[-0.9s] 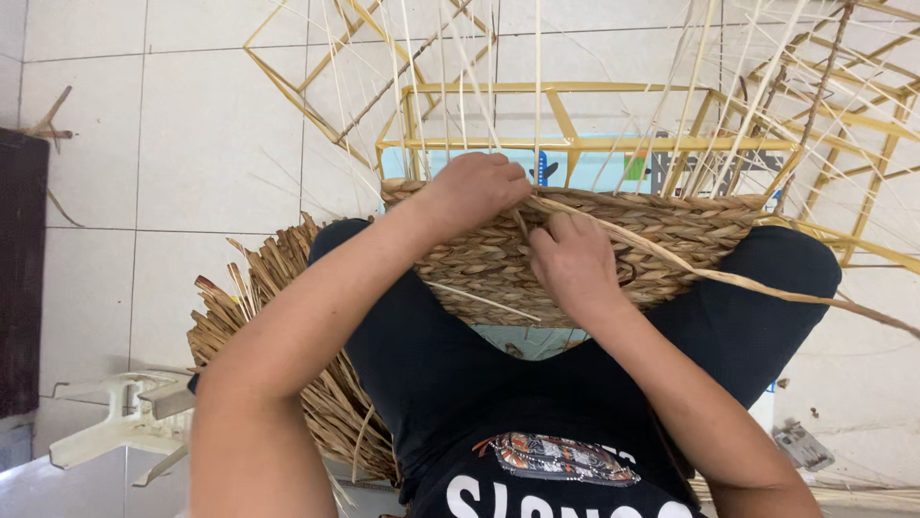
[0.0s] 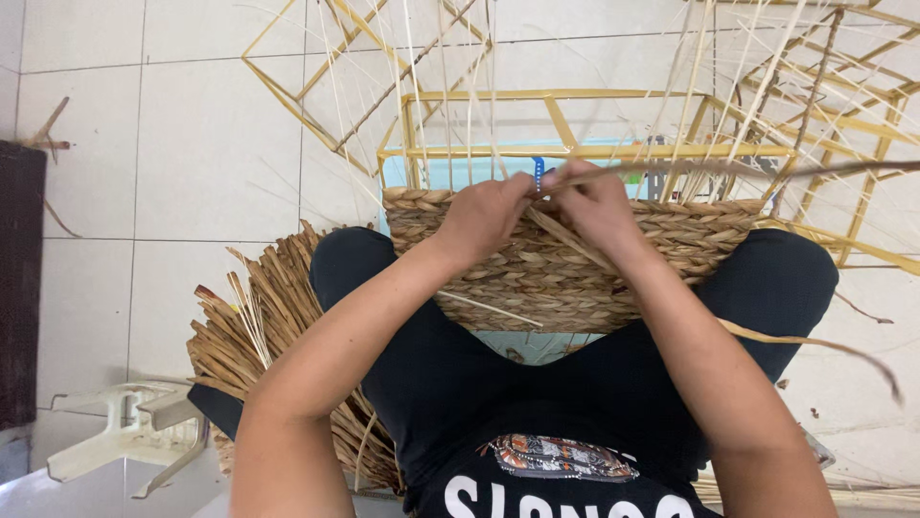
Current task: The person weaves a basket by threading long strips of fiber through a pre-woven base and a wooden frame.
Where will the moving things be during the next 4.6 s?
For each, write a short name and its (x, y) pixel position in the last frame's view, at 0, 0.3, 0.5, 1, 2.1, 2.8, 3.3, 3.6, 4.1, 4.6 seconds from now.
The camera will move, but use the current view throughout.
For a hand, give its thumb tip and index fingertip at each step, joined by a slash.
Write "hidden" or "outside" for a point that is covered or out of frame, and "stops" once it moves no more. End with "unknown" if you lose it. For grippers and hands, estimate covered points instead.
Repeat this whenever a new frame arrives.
long light tan fiber strip: (719, 324) (694, 350) (652, 321) (593, 271) (745, 160) (661, 235) (678, 210) (702, 215) (591, 330) (614, 214)
thin dark brown fiber strip: (733, 168) (613, 172) (621, 96) (676, 101) (739, 253) hidden hidden hidden hidden (619, 277)
left hand: (530, 197)/(532, 186) (530, 194)/(536, 187) (529, 194)/(535, 186) (540, 181)/(533, 186) (555, 188)/(551, 182) (545, 183)/(546, 167) (547, 191)/(547, 174) (544, 185)/(544, 175) (559, 193)/(545, 187) (566, 182)/(553, 174)
right hand: (554, 187)/(546, 189) (633, 192)/(625, 159) (683, 183)/(708, 150) (606, 228)/(597, 224) (580, 226)/(585, 207) (556, 188)/(556, 177) (562, 187)/(567, 177) (564, 180)/(567, 176) (579, 176)/(589, 178) (663, 207)/(666, 183)

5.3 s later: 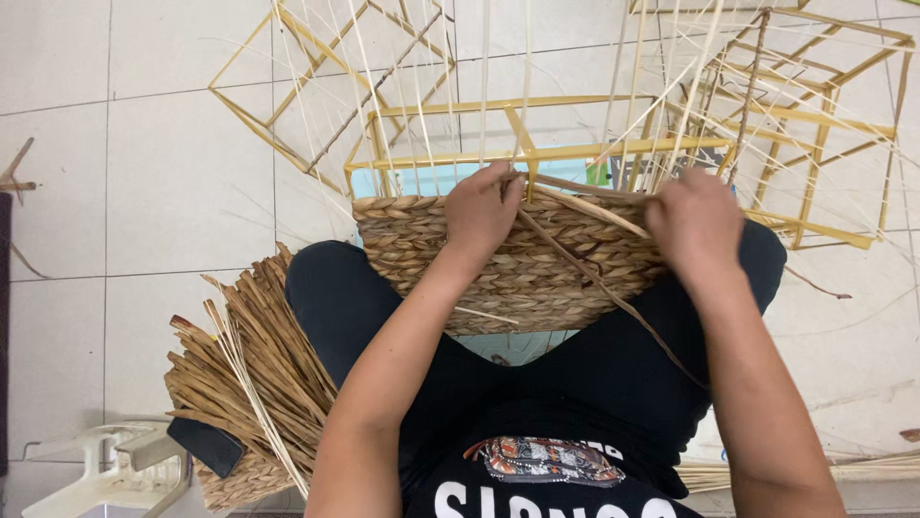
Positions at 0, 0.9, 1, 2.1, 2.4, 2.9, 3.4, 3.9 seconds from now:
woven basket with yellow frame: (538, 245) (535, 242) (533, 242) (515, 240) (519, 243) (516, 241) (505, 239) (498, 243)
long light tan fiber strip: (625, 224) (696, 220) (706, 215) (624, 274) (601, 297) (601, 293) (600, 281) (554, 285)
thin dark brown fiber strip: (611, 295) (633, 300) (628, 299) (640, 121) (623, 158) (720, 187) (665, 134) (676, 235)
left hand: (520, 177)/(511, 176) (530, 187)/(537, 185) (534, 185)/(533, 186) (520, 189)/(520, 181) (511, 210)/(518, 201) (504, 211)/(509, 199) (507, 198)/(513, 189) (517, 195)/(522, 186)
right hand: (663, 204)/(674, 205) (807, 227)/(793, 234) (855, 220)/(825, 231) (544, 260)/(551, 257) (533, 190)/(528, 175) (525, 193)/(526, 193) (564, 192)/(560, 173) (556, 243)/(565, 218)

